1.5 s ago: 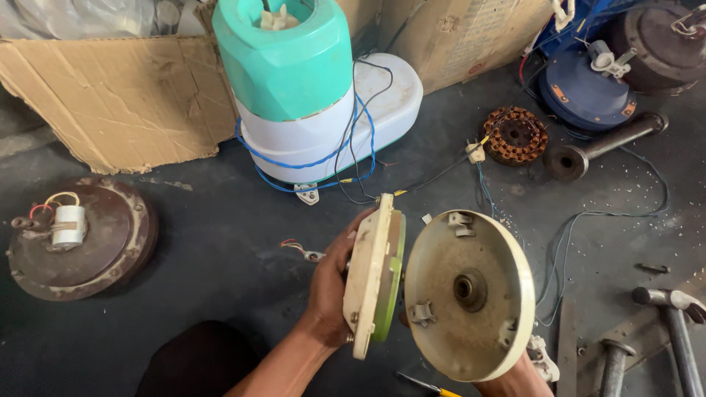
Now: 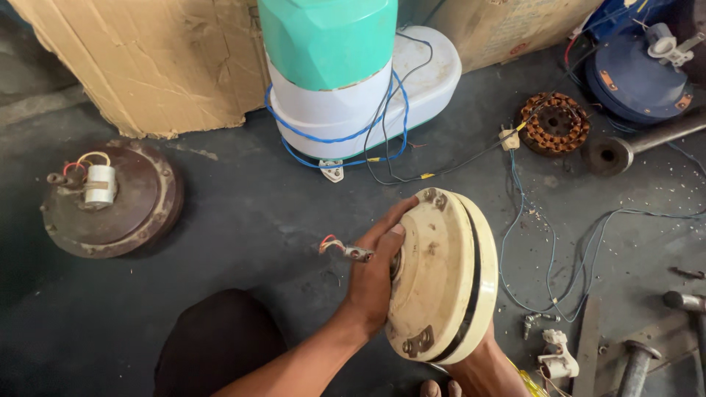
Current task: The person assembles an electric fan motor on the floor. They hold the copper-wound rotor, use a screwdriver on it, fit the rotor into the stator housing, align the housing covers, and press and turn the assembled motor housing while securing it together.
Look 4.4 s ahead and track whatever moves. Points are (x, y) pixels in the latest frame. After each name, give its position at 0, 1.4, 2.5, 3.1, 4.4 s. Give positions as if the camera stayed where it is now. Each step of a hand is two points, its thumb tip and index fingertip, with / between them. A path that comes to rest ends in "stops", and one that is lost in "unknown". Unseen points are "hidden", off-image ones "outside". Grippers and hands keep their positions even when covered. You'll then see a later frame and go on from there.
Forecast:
cream fan motor cover with shaft and wires: (428, 273) (430, 274) (418, 299) (406, 319) (415, 309)
left hand: (398, 231)/(419, 203) (382, 223)/(371, 245) (390, 234)/(379, 242) (380, 248)/(362, 262) (384, 232)/(407, 245)
right hand: (460, 267)/(439, 248) (496, 256)/(465, 266) (473, 266)/(471, 276) (470, 288)/(463, 289) (390, 366)/(425, 275)

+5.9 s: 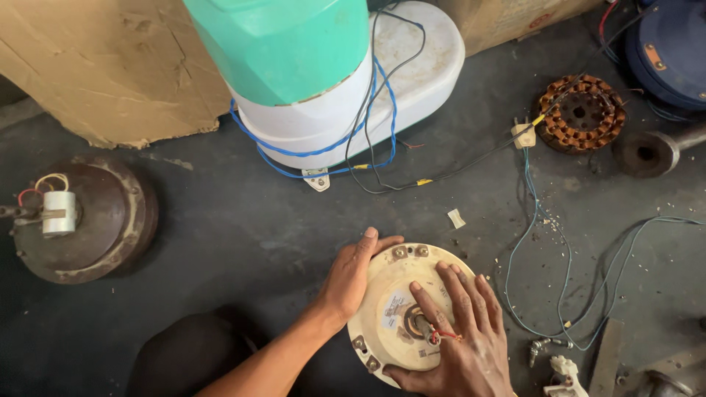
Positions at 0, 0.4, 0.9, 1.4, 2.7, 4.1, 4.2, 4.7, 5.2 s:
left hand: (371, 229)/(404, 245) (374, 230)/(406, 245) (374, 230)/(406, 245) (373, 227)/(406, 246) (400, 258)/(405, 244) (383, 247)/(406, 258) (382, 246)/(407, 257) (372, 222)/(390, 222) (389, 244)/(398, 256)
right hand: (388, 370)/(412, 285) (385, 364)/(421, 285) (376, 359)/(425, 287) (398, 373)/(408, 287) (389, 371)/(412, 288) (390, 370)/(417, 289) (395, 375)/(415, 292) (386, 355)/(431, 283) (380, 336)/(444, 286)

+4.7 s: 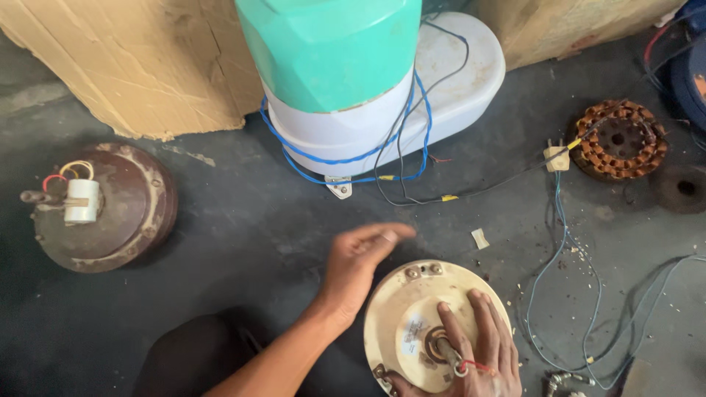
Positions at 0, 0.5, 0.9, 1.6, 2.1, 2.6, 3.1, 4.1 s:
cream fan motor cover with shaft and wires: (435, 333) (439, 332) (439, 333) (440, 333) (441, 331) (433, 333) (431, 333) (438, 304)
left hand: (389, 233)/(406, 234) (403, 256)/(410, 268) (397, 262)/(412, 271) (397, 266)/(415, 272) (397, 267)/(415, 268) (398, 255)/(426, 264) (394, 261)/(424, 265) (405, 234)/(418, 254)
right hand: (392, 370)/(445, 301) (387, 350)/(458, 306) (393, 358)/(456, 304) (405, 372)/(447, 303) (412, 377)/(443, 299) (414, 391)/(426, 306) (440, 346)/(435, 296) (395, 318)/(466, 277)

